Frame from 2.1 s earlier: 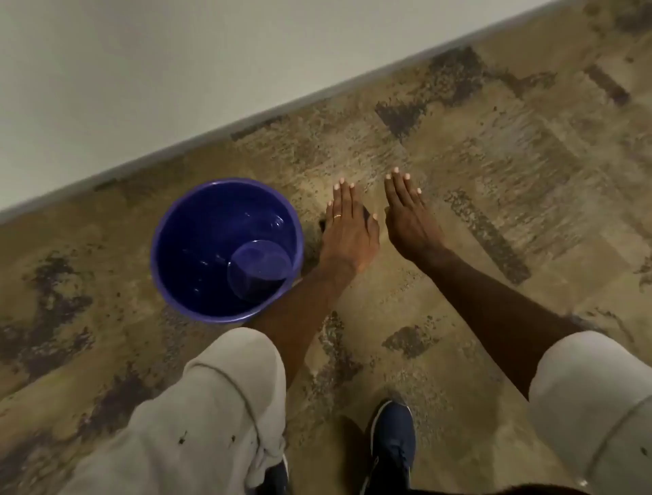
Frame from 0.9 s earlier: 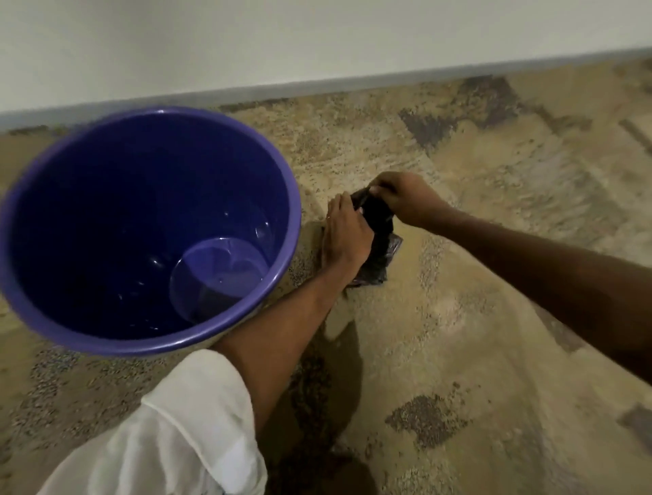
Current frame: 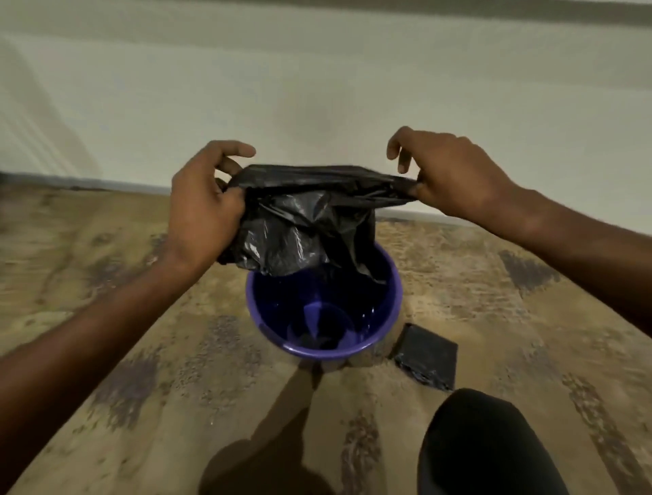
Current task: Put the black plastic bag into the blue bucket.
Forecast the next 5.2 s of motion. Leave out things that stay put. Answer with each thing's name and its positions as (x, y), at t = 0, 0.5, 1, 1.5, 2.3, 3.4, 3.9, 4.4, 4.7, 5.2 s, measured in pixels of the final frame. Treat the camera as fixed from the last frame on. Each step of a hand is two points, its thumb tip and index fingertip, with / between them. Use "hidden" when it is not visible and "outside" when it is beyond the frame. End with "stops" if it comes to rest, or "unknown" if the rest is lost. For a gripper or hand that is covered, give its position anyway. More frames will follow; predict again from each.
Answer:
black plastic bag: (311, 217) (272, 258) (267, 251) (322, 259) (341, 310) (334, 292) (332, 294) (341, 288) (330, 285) (316, 274)
left hand: (239, 183)/(251, 156) (225, 210)/(260, 196) (159, 199)/(182, 198) (263, 306)/(242, 208) (283, 374)/(264, 274) (278, 238)/(277, 216) (242, 259)/(266, 241) (257, 237)/(263, 234) (245, 256)/(241, 255) (241, 272)/(242, 270)
right hand: (398, 185)/(394, 159) (365, 197)/(365, 189) (319, 292)/(318, 312) (395, 306)/(394, 234) (415, 337)/(410, 270) (355, 230)/(352, 218) (349, 220)/(344, 239) (313, 217)/(319, 218) (292, 223)/(298, 212) (280, 354)/(277, 327)

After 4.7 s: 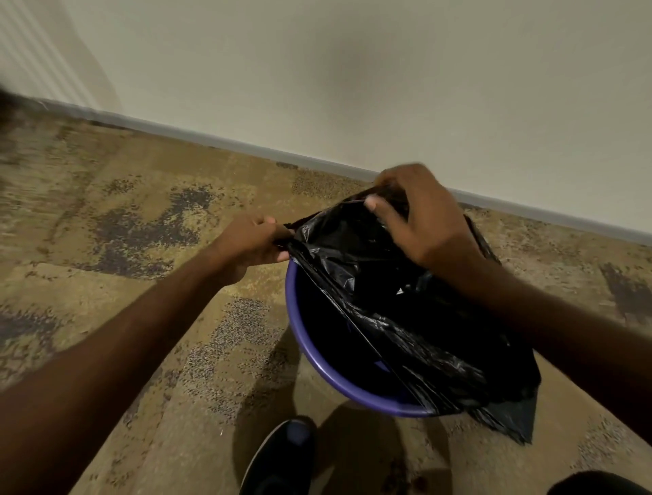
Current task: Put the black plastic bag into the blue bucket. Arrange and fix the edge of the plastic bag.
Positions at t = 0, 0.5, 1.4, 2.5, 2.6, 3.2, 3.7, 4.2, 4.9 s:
black plastic bag: (413, 301) (397, 284) (387, 290) (382, 283) (388, 287) (399, 278) (412, 288) (394, 311) (399, 318)
left hand: (288, 237)/(284, 237) (282, 260)/(284, 258) (281, 280)/(280, 271) (273, 267)/(277, 256) (271, 258)/(275, 245) (292, 265)/(290, 237) (289, 298)/(312, 295) (270, 335)/(286, 293) (288, 367)/(297, 299)
right hand: (371, 201)/(379, 185) (334, 404)/(332, 361) (351, 444)/(328, 408) (447, 346)/(449, 300) (415, 405)/(400, 351) (453, 374)/(452, 312) (504, 408)/(491, 390) (482, 440)/(462, 393) (459, 438)/(437, 416)

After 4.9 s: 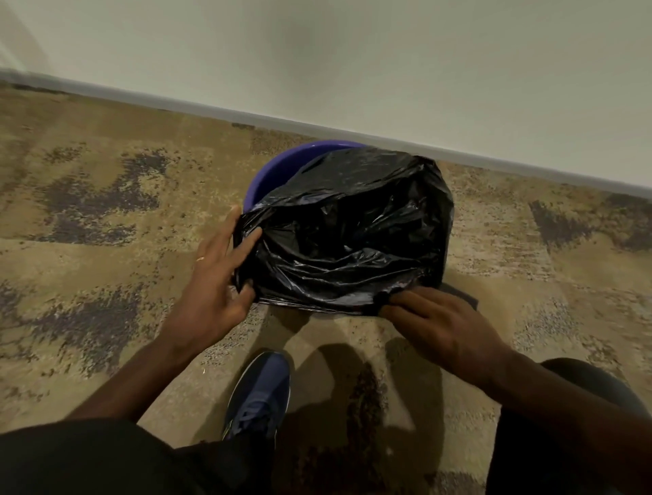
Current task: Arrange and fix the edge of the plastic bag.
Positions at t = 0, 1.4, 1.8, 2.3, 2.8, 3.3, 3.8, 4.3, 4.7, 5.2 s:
left hand: (254, 283)/(257, 227) (268, 183)/(261, 168) (286, 155)/(268, 149) (293, 135)/(283, 142) (315, 142)/(302, 153) (287, 175)/(283, 163) (287, 173)/(267, 147) (286, 178)/(262, 150) (299, 244)/(290, 194) (316, 305)/(328, 287)
right hand: (398, 321)/(382, 309) (403, 164)/(403, 155) (389, 166)/(393, 150) (384, 144)/(401, 161) (392, 162)/(389, 179) (308, 234)/(311, 220) (320, 216)/(316, 223) (311, 239)/(305, 251) (370, 263)/(361, 256) (387, 307)/(361, 287)

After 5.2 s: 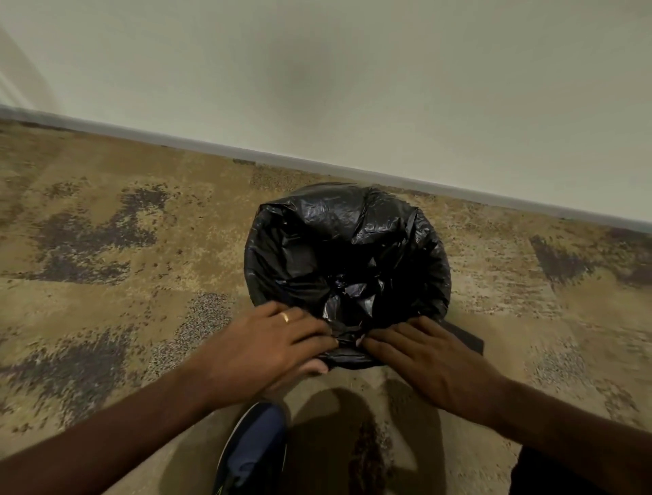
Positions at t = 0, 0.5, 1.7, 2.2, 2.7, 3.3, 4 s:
left hand: (317, 361)/(329, 339) (318, 214)/(322, 171) (272, 267)/(272, 251) (279, 281)/(270, 252) (283, 293)/(265, 256) (257, 245)/(262, 251) (302, 201)/(291, 201)
right hand: (393, 361)/(365, 337) (380, 237)/(380, 183) (368, 373)/(374, 285) (362, 350)/(343, 343) (377, 406)/(358, 391) (381, 369)/(382, 322) (410, 312)/(418, 285)

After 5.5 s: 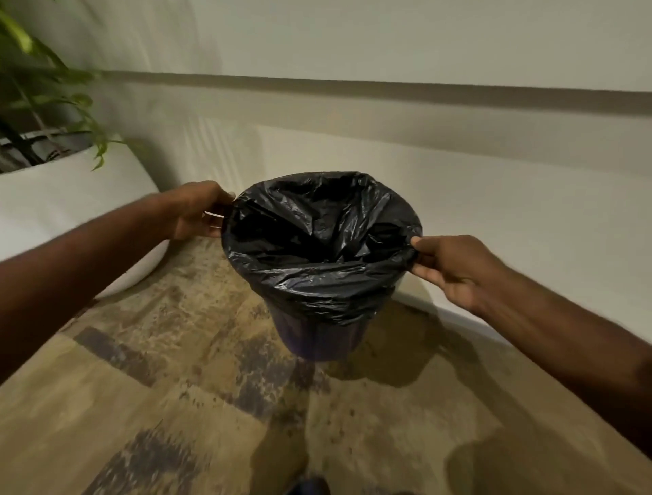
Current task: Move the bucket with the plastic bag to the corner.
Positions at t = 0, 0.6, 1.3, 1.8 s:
black plastic bag: (322, 243) (272, 231) stops
blue bucket: (322, 270) (273, 235) (272, 249) (272, 249)
left hand: (232, 200)/(239, 206) (236, 220)/(234, 216) (253, 237)/(249, 219) (254, 269)/(252, 242)
right hand: (410, 247)/(406, 242) (313, 236)/(311, 234) (303, 235)/(321, 222) (278, 269)/(289, 241)

